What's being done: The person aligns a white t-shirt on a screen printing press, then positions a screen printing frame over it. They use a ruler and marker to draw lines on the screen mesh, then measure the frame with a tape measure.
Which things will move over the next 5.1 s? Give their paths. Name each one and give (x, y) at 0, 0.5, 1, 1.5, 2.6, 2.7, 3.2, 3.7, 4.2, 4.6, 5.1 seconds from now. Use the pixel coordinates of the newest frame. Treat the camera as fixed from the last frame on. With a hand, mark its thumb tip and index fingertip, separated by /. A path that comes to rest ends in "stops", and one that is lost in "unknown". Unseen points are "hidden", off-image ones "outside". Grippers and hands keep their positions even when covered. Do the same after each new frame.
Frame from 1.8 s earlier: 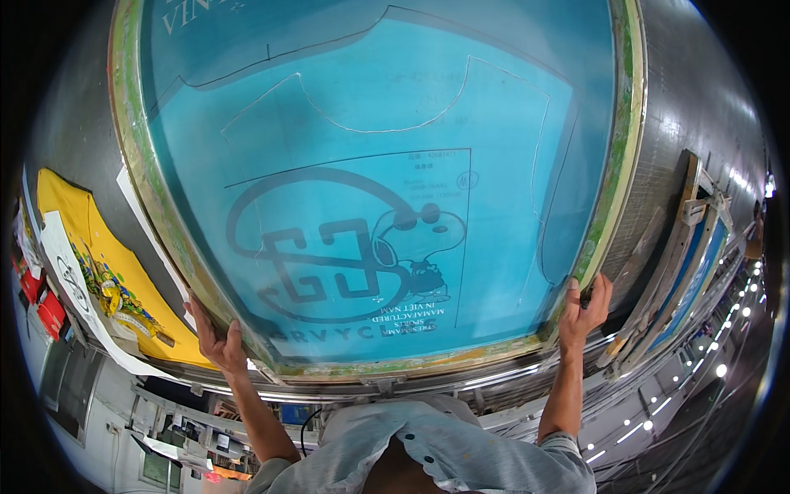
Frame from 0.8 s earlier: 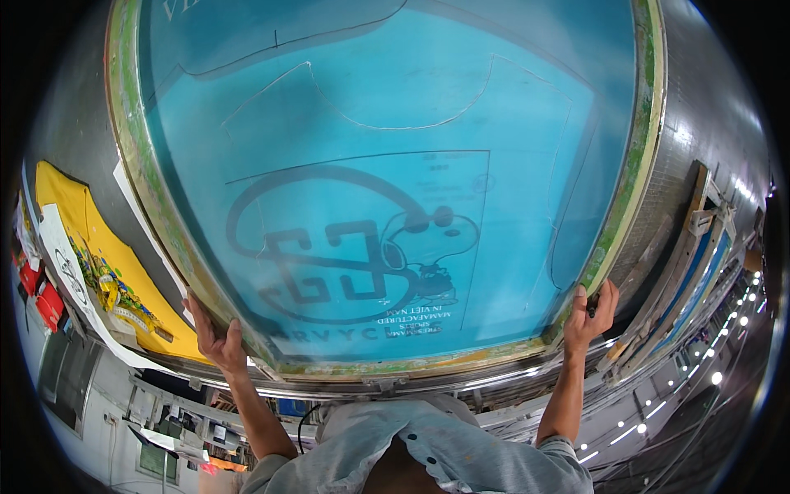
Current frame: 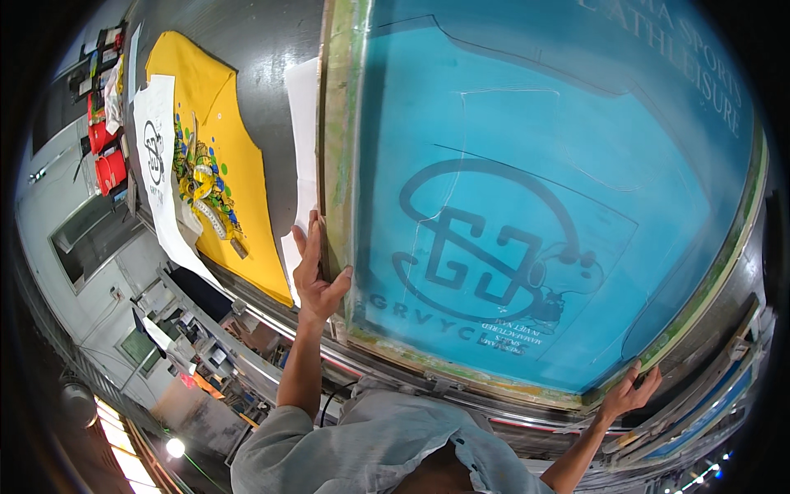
large teal screen printing frame: (525, 173) (510, 190) (517, 186) (531, 182) (553, 157) (556, 149) (569, 149) (568, 147) (562, 151) (558, 157) (554, 195)
gray marker with black cap: (641, 379) (641, 369) (643, 362) (644, 353) (636, 349) (638, 345) (638, 358) (638, 358) (638, 362) (639, 358) (643, 443)
left hand: (345, 272)/(315, 219) (332, 252)/(303, 208) (331, 236)/(306, 195) (341, 234)/(318, 196) (526, 251)/(504, 191) (551, 257)/(533, 191) (576, 271)/(572, 197) (579, 272)/(574, 198) (579, 275)/(576, 200) (574, 264)/(569, 195) (531, 212)/(513, 152)
right hand: (641, 364)/(655, 362) (639, 352)/(656, 350) (640, 344)/(657, 346) (643, 342)/(665, 344) (639, 336)/(659, 328) (640, 335)/(660, 327) (643, 349)/(662, 340) (645, 350)/(663, 340) (646, 352)/(664, 341) (643, 350)/(662, 338) (653, 442)/(653, 425)

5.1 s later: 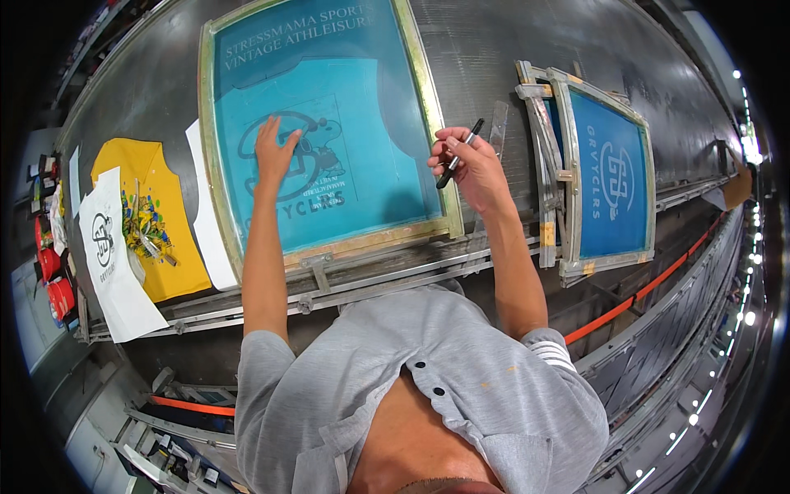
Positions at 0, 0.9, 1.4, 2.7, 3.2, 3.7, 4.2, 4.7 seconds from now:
clear plastic ruler: (496, 142) (492, 168) (348, 141) (395, 138) (400, 154) stops
gray marker with black cap: (459, 153) (498, 215) (369, 171) (496, 176) (499, 181) (468, 193) (443, 175) (441, 176)
left hand: (298, 131)/(280, 116) (345, 200)/(334, 171) (330, 187)/(322, 170) (403, 192)/(397, 135) (375, 185)/(393, 139) (394, 190)/(395, 136) stops
right hand: (452, 138)/(440, 136) (481, 214)/(497, 207) (355, 183)/(374, 168) (497, 165)/(487, 164) (499, 176)/(499, 172) (459, 188)/(468, 184) (437, 170)/(442, 173) (436, 172)/(440, 174)

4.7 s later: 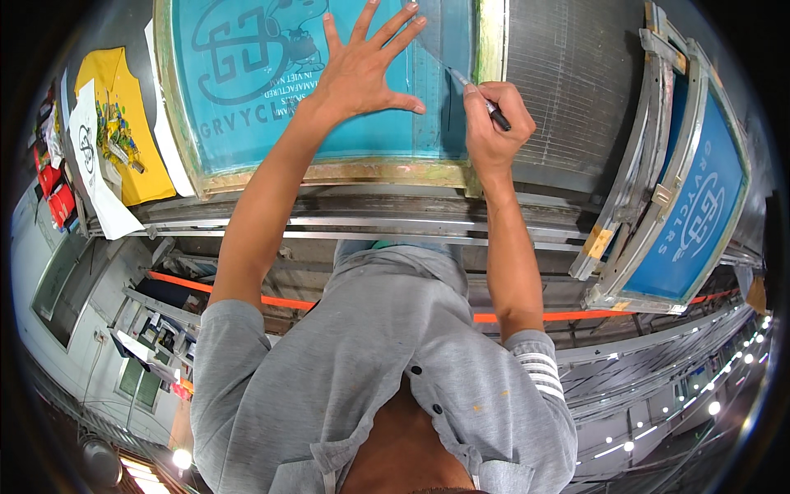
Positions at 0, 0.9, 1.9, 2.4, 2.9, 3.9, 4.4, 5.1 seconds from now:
clear plastic ruler: (428, 49) (427, 55) (339, 9) outside outside stops
gray marker with black cap: (479, 99) (472, 113) (533, 169) (407, 119) outside outside outside outside
left hand: (412, 100)/(418, 19) (410, 102)/(420, 18) (365, 87)/(332, 11) (385, 53)/outside outside outside stops
right hand: (473, 89)/(478, 95) (464, 102)/(469, 108) (518, 150)/(525, 153) (392, 116)/(395, 86) outside outside outside outside

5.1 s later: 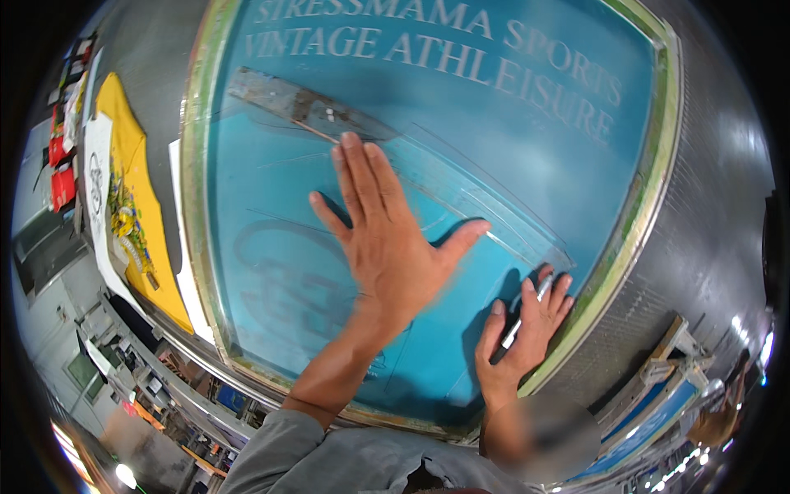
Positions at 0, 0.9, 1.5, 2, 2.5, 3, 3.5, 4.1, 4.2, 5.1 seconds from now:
clear plastic ruler: (407, 161) (422, 177) (419, 169) (405, 156) (397, 151) (389, 148) (409, 162) (432, 180) (425, 183) (364, 217)
gray marker with black cap: (525, 315) (515, 313) (524, 312) (629, 266) (474, 110) (470, 110) (589, 209) (612, 234) (612, 233) (590, 282)
right hand: (504, 307)/(527, 278) (496, 305)/(516, 275) (501, 306)/(523, 277) (636, 246)/(621, 238) (441, 104)/(460, 115) (442, 112)/(458, 115) (565, 213)/(579, 212) (590, 237)/(602, 238) (592, 238)/(603, 237) (579, 258)/(585, 260)

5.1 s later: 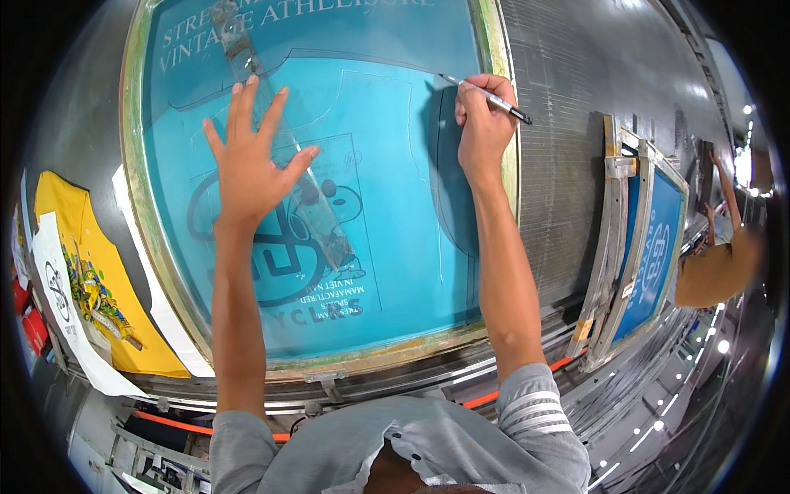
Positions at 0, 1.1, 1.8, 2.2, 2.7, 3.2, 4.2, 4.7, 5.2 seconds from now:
gray marker with black cap: (486, 98) (496, 82) (479, 90) (481, 93) (480, 103) (479, 111) (477, 147) (477, 158) (478, 175)
right hand: (464, 85)/(471, 85) (496, 80)/(498, 83) (482, 90)/(480, 94) (481, 90)/(484, 98) (481, 100)/(484, 105) (480, 109)/(483, 115) (479, 145)/(485, 150) (480, 157)/(485, 162) (479, 174)/(487, 177)

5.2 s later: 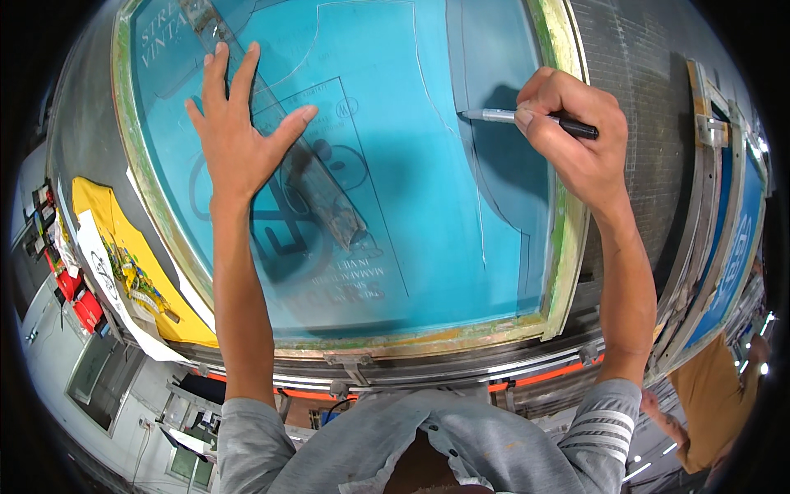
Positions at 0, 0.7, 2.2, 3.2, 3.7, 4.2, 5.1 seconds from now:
clear plastic ruler: (269, 111) hidden (278, 124) (279, 140) (278, 149) (277, 156) (271, 96)
gray marker with black cap: (530, 120) (532, 146) (544, 188) (550, 202) (554, 206) (571, 200) (553, 100)
right hand: (530, 118)/(542, 123) (536, 146)/(545, 148) (543, 184)/(559, 185) (549, 208)/(557, 199) (549, 213)/(559, 204) (563, 211)/(577, 201) (573, 79)/(531, 83)

